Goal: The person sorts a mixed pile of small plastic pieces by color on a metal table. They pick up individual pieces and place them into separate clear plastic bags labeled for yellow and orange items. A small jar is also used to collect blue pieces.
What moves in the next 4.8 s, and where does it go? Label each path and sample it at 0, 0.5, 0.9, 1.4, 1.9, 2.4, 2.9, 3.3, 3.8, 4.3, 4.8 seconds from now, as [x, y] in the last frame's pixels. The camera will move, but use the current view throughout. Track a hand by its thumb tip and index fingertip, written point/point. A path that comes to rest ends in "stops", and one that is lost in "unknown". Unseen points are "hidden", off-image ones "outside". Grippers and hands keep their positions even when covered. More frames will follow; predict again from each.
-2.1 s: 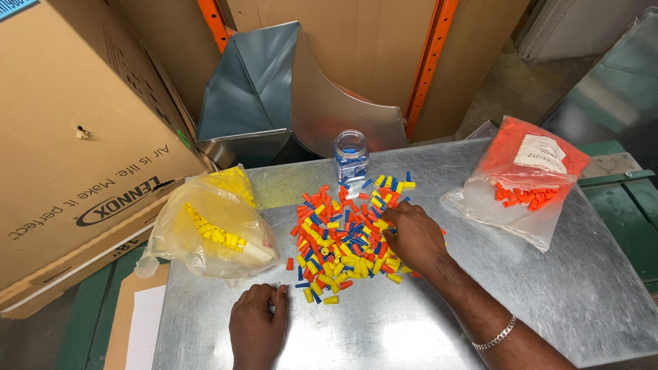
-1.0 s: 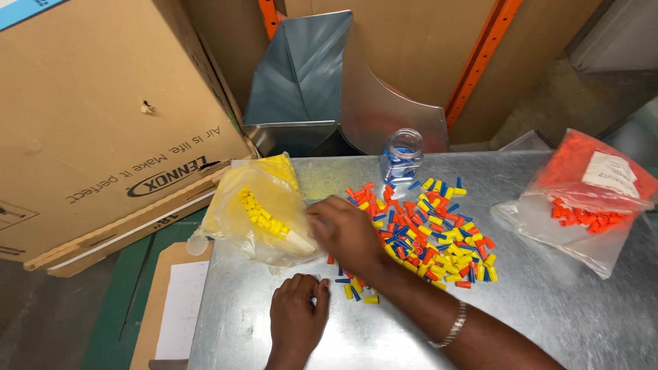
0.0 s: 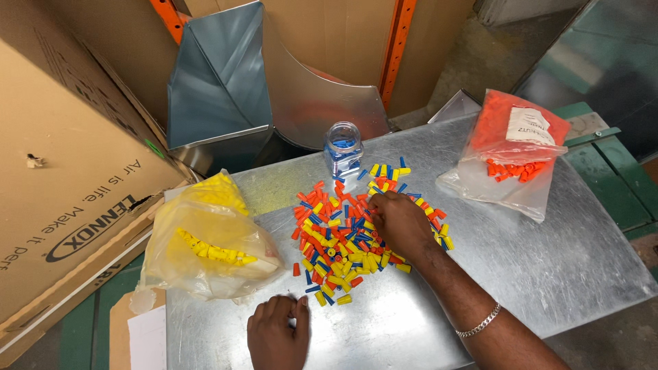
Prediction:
orange plastic wire nut: hidden hidden hidden [389, 194] [462, 196] hidden hidden hidden hidden hidden hidden
orange plastic wire nut: hidden hidden hidden hidden hidden hidden hidden [396, 203] [489, 184] hidden hidden
left hand: [302, 301]/[298, 316] [297, 294]/[293, 302] [299, 298]/[295, 310] [311, 305]/[306, 324] stops
right hand: [372, 215]/[372, 212] [521, 187]/[522, 186] [510, 192]/[502, 183] [394, 199]/[389, 192] [465, 200]/[465, 199] [481, 195]/[475, 181] [406, 205]/[392, 198] [398, 210]/[389, 201] [490, 189]/[487, 184] [386, 242]/[380, 232] [368, 249]/[360, 229]

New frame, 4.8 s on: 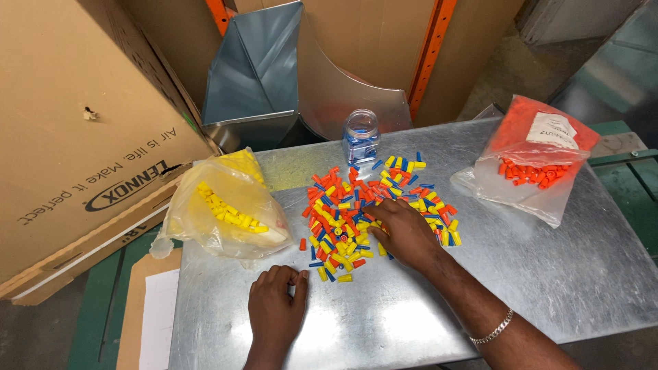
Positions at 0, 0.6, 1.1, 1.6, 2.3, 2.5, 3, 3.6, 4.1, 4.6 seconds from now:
blue plastic wire nut: [377, 164] [377, 164] [377, 164] [377, 164] [371, 154] [368, 150] [363, 141] hidden hidden hidden
right hand: [369, 230]/[365, 210] [375, 211]/[378, 206] [311, 239]/[304, 221] [527, 193]/[527, 190] [384, 169]/[377, 169] [377, 165]/[372, 162] [363, 146]/[363, 145] [353, 165]/[348, 163] [360, 183]/[349, 170] [361, 176]/[360, 171]

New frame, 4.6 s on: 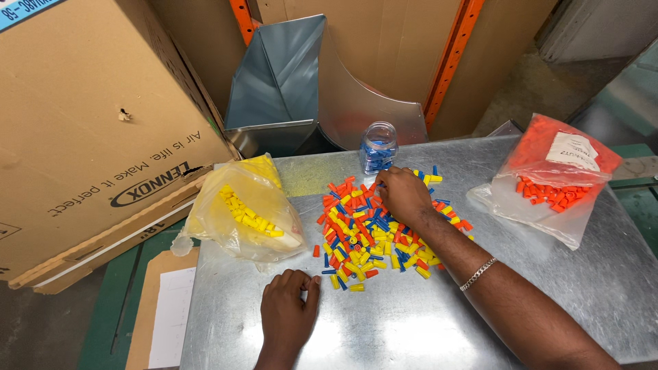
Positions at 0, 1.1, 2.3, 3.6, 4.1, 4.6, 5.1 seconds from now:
orange plastic wire nut: [372, 188] [373, 192] [519, 200] hidden hidden hidden hidden
right hand: [377, 187]/[377, 182] [379, 196]/[375, 190] [521, 207]/[512, 197] [534, 204]/[529, 198] [515, 200]/[509, 189] [447, 220]/[437, 206] [437, 210]/[437, 203]

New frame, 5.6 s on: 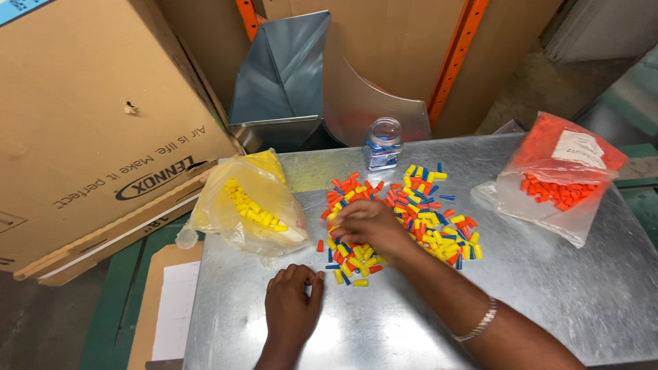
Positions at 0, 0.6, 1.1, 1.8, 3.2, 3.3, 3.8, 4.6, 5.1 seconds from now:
orange plastic wire nut: [454, 264] [454, 264] [447, 294] [552, 196] hidden hidden hidden hidden hidden
yellow plastic wire nut: hidden hidden hidden hidden hidden [475, 237] [475, 237] [368, 250] hidden
right hand: [334, 223]/[335, 217] [403, 202]/[398, 198] [445, 301]/[439, 290] [555, 199]/[555, 191] [604, 198]/[590, 192] [603, 201]/[596, 186] [493, 241]/[475, 226] [369, 251]/[365, 245] [264, 233]/[264, 213]

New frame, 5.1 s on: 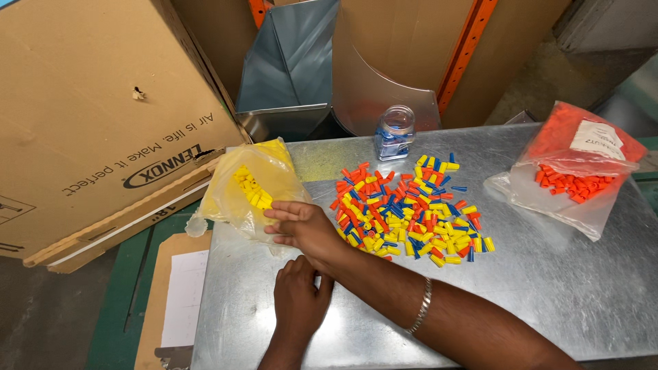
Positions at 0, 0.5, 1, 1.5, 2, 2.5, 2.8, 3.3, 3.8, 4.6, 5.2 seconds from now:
yellow plastic wire nut: hidden hidden [467, 211] [461, 208] [414, 202] hidden hidden hidden hidden hidden hidden
orange plastic wire nut: hidden hidden hidden hidden hidden hidden hidden hidden hidden [366, 167] [342, 159]
left hand: [324, 272]/[319, 280] [331, 269]/[324, 279] [330, 269]/[325, 279] [331, 268]/[325, 280] [330, 269]/[323, 280] [323, 271]/[319, 280] [330, 268]/[324, 280] [259, 241]/[247, 258] [214, 250]/[220, 268] [332, 280]/[323, 302] [331, 280]/[322, 298]
right hand: [272, 224]/[272, 204] [472, 220]/[459, 211] [468, 211]/[464, 206] [464, 213]/[463, 203] [418, 212]/[414, 199] [280, 220]/[277, 205] [350, 227]/[342, 221] [313, 215]/[323, 193] [306, 175]/[311, 149] [403, 180]/[400, 176] [342, 164]/[337, 173]

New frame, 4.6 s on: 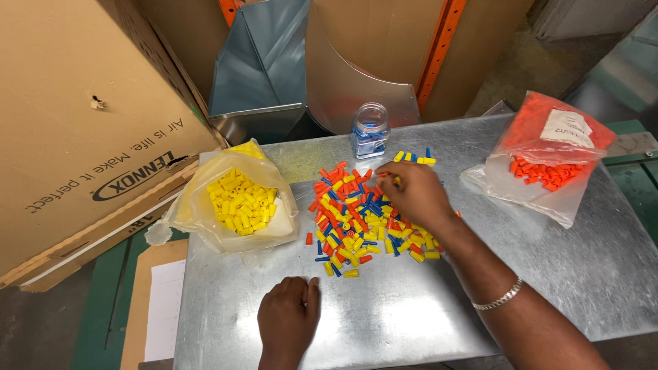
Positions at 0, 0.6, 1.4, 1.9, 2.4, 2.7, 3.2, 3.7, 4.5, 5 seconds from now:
orange plastic wire nut: [342, 165] [319, 158] hidden hidden hidden hidden hidden hidden hidden hidden
yellow plastic wire nut: [430, 161] [430, 161] [430, 161] [430, 161] [425, 165] [431, 164] [311, 225] hidden hidden hidden
yellow plastic wire nut: hidden hidden hidden hidden hidden [421, 164] [421, 164] [421, 164] [425, 164] [337, 208]
right hand: [379, 177]/[376, 172] [319, 163]/[315, 172] [591, 170]/[595, 161] [442, 170]/[439, 161] [433, 164]/[430, 163] [435, 168]/[435, 163] [316, 232]/[316, 225] [324, 210]/[315, 208] [430, 165]/[419, 157] [342, 215]/[338, 204]

